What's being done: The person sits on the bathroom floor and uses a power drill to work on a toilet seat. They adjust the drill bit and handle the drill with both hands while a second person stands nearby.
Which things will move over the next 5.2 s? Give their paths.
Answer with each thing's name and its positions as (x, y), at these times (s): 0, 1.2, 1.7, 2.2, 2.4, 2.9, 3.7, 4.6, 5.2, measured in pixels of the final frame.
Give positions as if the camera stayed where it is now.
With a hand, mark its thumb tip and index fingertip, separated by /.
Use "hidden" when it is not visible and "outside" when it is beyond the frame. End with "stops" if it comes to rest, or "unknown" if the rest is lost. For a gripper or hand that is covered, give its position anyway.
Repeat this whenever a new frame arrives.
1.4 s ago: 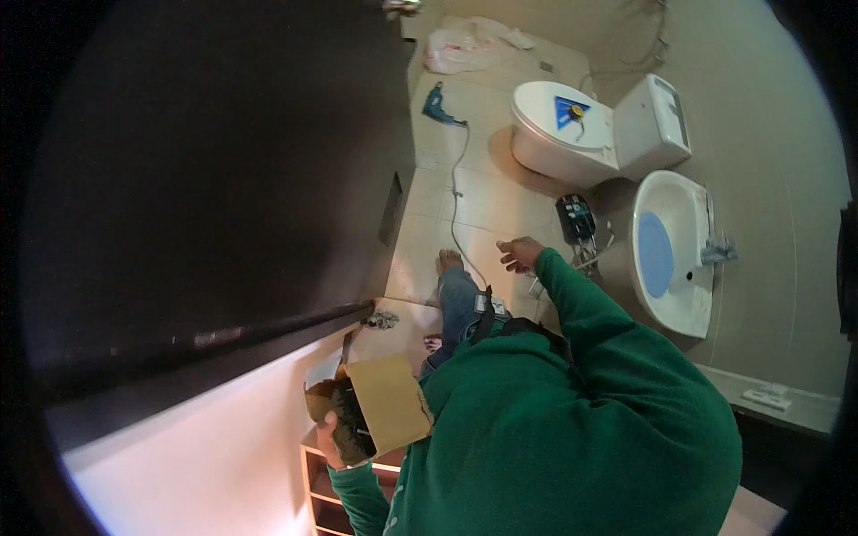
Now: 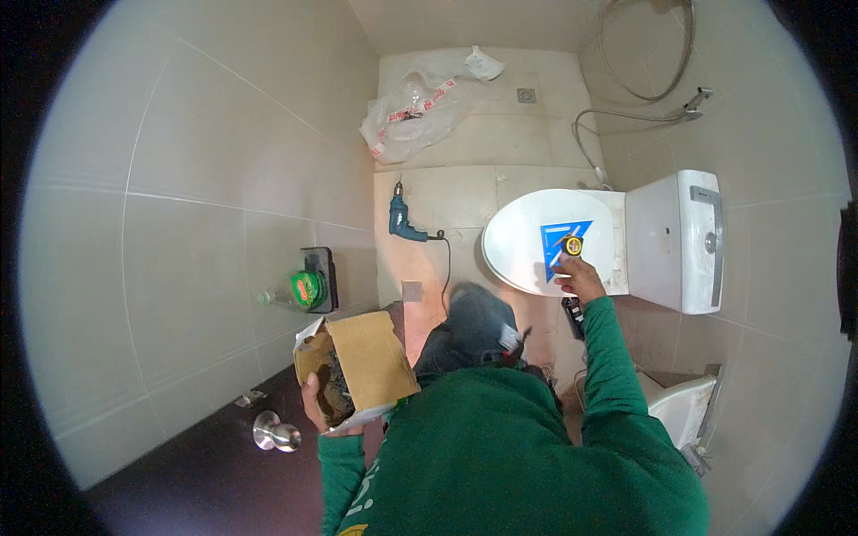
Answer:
small cardboard box of black screws: (354, 371) (389, 47) (447, 51) (451, 82) (420, 124) (386, 166) (391, 167) (394, 156) (394, 156)
left hand: (307, 375)/(321, 346) (393, 63)/(367, 85) (513, 90)/(510, 91) (544, 63)/(544, 67) (539, 84)/(537, 84) (509, 198)/(494, 200) (506, 186)/(501, 189) (511, 187)/(511, 193) (503, 190)/(502, 196)
right hand: (561, 257)/(555, 266) (400, 55)/(402, 66) (464, 49)/(463, 57) (457, 75)/(462, 80) (428, 115)/(428, 115) (396, 160)/(384, 166) (389, 165)/(383, 162) (401, 216)/(391, 208) (407, 221)/(388, 214)

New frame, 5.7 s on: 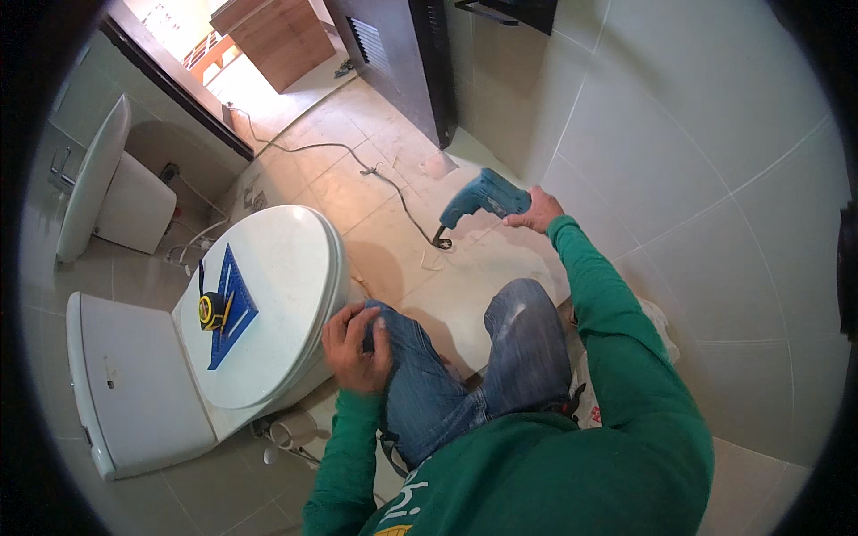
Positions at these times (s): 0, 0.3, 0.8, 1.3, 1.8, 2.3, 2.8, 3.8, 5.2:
teal corded power drill: (497, 196) (483, 211) (423, 296) (407, 258) (388, 290) (408, 300) (422, 311) (390, 289) (365, 302)
thin black screw: hidden hidden hidden hidden hidden hidden hidden (447, 169) (302, 202)
left hand: (381, 325)/(373, 312) (438, 239)/(420, 199) (361, 190)/(422, 204) (307, 228)/(354, 233) (351, 220)/(362, 239) (376, 230)/(379, 246) (403, 255)/(404, 265) (288, 231)/(357, 235) (279, 240)/(326, 244)
right hand: (507, 225)/(530, 198) (509, 223)/(495, 182) (393, 288)/(380, 272) (313, 249)/(346, 228) (637, 352)/(640, 349) (589, 301)/(589, 298) (584, 300)/(585, 296) (458, 159)/(450, 158) (295, 189)/(296, 202)

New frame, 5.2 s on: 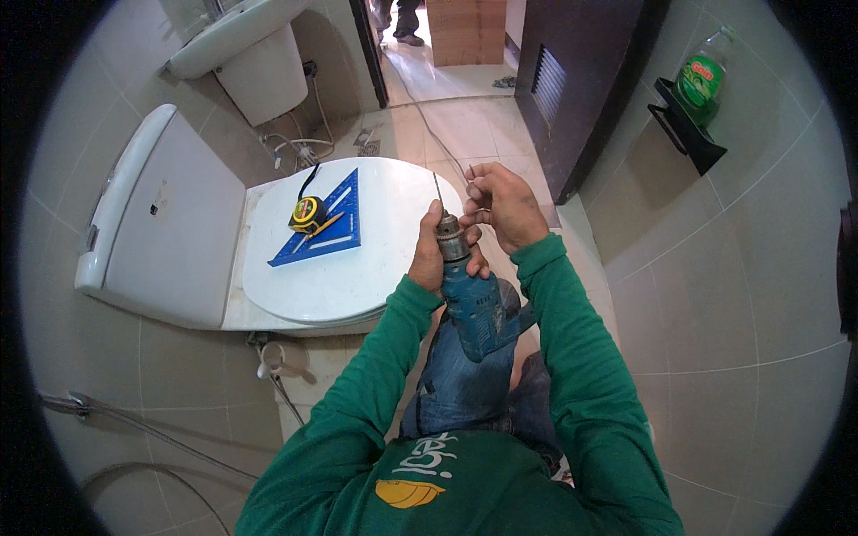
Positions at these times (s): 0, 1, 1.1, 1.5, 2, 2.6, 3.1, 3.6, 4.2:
teal corded power drill: (473, 297) (475, 300) (473, 303) (472, 298) (451, 294) (430, 274) (438, 278) (439, 291) (474, 305)
dark metal rod bit: (579, 470) (579, 470) (579, 470) (579, 470) (579, 470) (579, 470) (572, 473) (636, 436) (630, 354)
thin black screw: (469, 185) (449, 187) (447, 190) (490, 190) hidden hidden hidden hidden hidden
left hand: (431, 202)/(468, 231) (433, 202)/(475, 235) (432, 203)/(475, 236) (428, 202)/(471, 230) (410, 191)/(436, 212) (406, 172)/(429, 191) (420, 177)/(439, 200) (414, 188)/(433, 208) (430, 211)/(451, 219)
right hand: (474, 172)/(461, 181) (446, 194)/(449, 204) (447, 198)/(450, 206) (499, 182)/(485, 192) (581, 367)/(575, 361) (583, 469)/(585, 471) (585, 459)/(586, 462) (629, 430)/(624, 427) (623, 346)/(615, 343)

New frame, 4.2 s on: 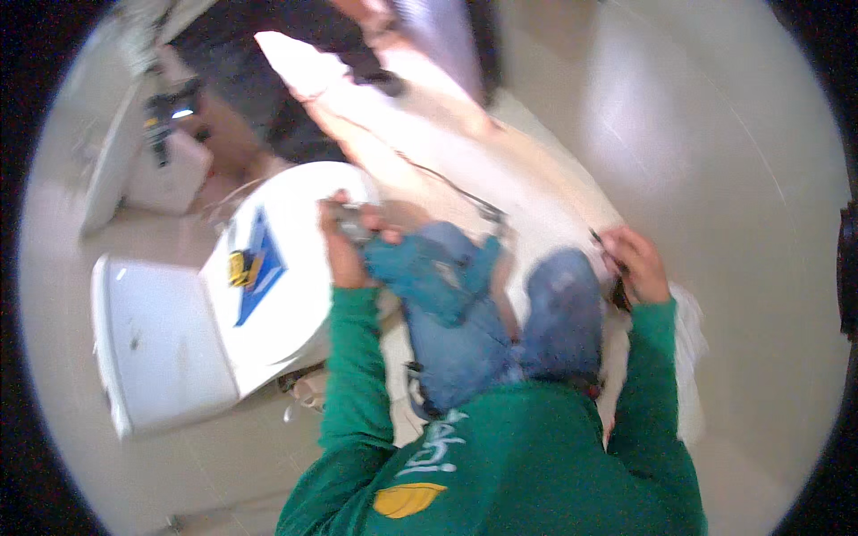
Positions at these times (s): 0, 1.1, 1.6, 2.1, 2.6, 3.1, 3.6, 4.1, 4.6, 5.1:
teal corded power drill: (414, 272) (410, 272) (424, 272) (440, 281) (463, 291) (457, 264) (445, 260) (441, 265) (439, 268) (445, 257)
dark metal rod bit: (607, 252) (403, 203) (421, 202) (432, 216) (459, 235) (449, 203) (440, 206) (464, 194) (580, 259) (577, 254)
left hand: (319, 209)/(346, 203) (319, 208)/(372, 202) (335, 191)/(402, 191) (360, 185)/(432, 190) (413, 189)/(459, 205) (413, 163)/(455, 181) (411, 164)/(446, 174) (382, 166)/(425, 192) (379, 170)/(421, 196) (390, 169)/(433, 199)
right hand: (607, 238)/(599, 236) (389, 208)/(387, 200) (403, 208)/(407, 198) (411, 216)/(412, 200) (437, 237)/(437, 221) (431, 202)/(430, 188) (427, 201)/(419, 186) (481, 195)/(491, 189) (578, 267)/(589, 266) (578, 249)/(594, 249)

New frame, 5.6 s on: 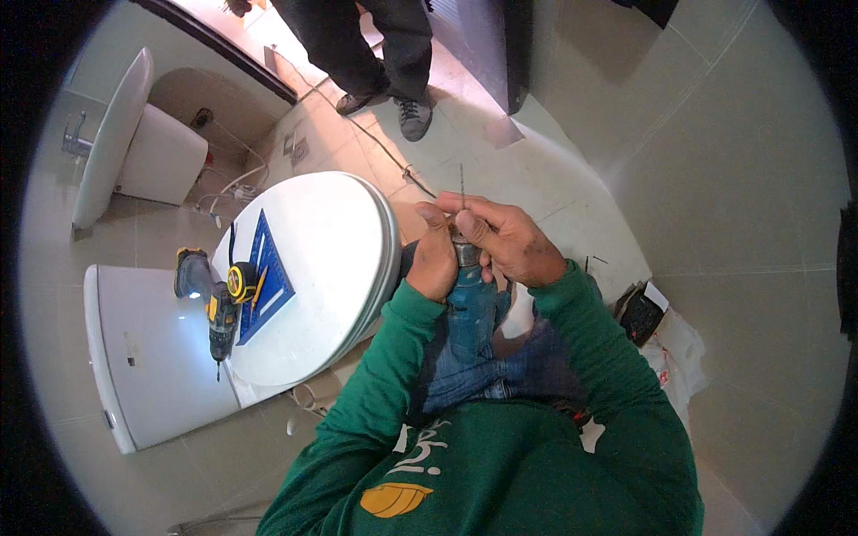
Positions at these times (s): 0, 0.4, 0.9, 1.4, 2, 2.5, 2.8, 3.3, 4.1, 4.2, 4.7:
thin black screw: (599, 260) (599, 260) (599, 260) (599, 260) (599, 260) (599, 260) (604, 242) (524, 162) (478, 158) stops
left hand: (420, 199)/(486, 236) (452, 215)/(488, 225) (445, 190)/(504, 228) (449, 186)/(505, 217) (442, 185)/(491, 220) (435, 173)/(478, 211) (427, 176)/(473, 216) (429, 179)/(476, 216) (432, 178)/(481, 216) stops
right hand: (464, 219)/(449, 207) (467, 224)/(475, 198) (498, 194)/(477, 207) (495, 194)/(480, 206) (488, 196)/(472, 203) (603, 252)/(607, 247) (600, 249)/(604, 249) (511, 178)/(503, 171) (474, 173)/(470, 177) stops

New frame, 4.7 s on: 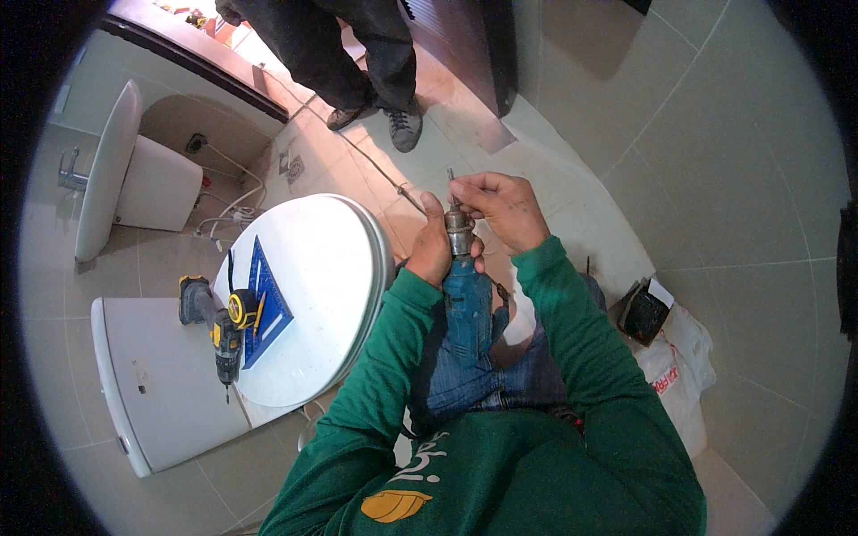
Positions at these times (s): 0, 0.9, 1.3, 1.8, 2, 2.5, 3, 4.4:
teal corded power drill: (468, 301) (465, 304) (469, 303) (477, 305) (485, 305) (486, 307) (492, 308) (504, 340)
thin black screw: (452, 178) (608, 243) stops
left hand: (423, 192)/(477, 222) (416, 195)/(473, 233) (422, 191)/(484, 222) (445, 189)/(503, 220) (456, 189)/(513, 225) (462, 190)/(513, 227) (489, 196)/(527, 234) (457, 235)/(490, 272)
right hand: (458, 187)/(456, 192) (450, 220)/(454, 225) (456, 214)/(450, 223) (492, 219)/(463, 220) (482, 227)/(474, 220) (498, 228)/(480, 217) (535, 233)/(502, 217) (480, 289)/(496, 279)

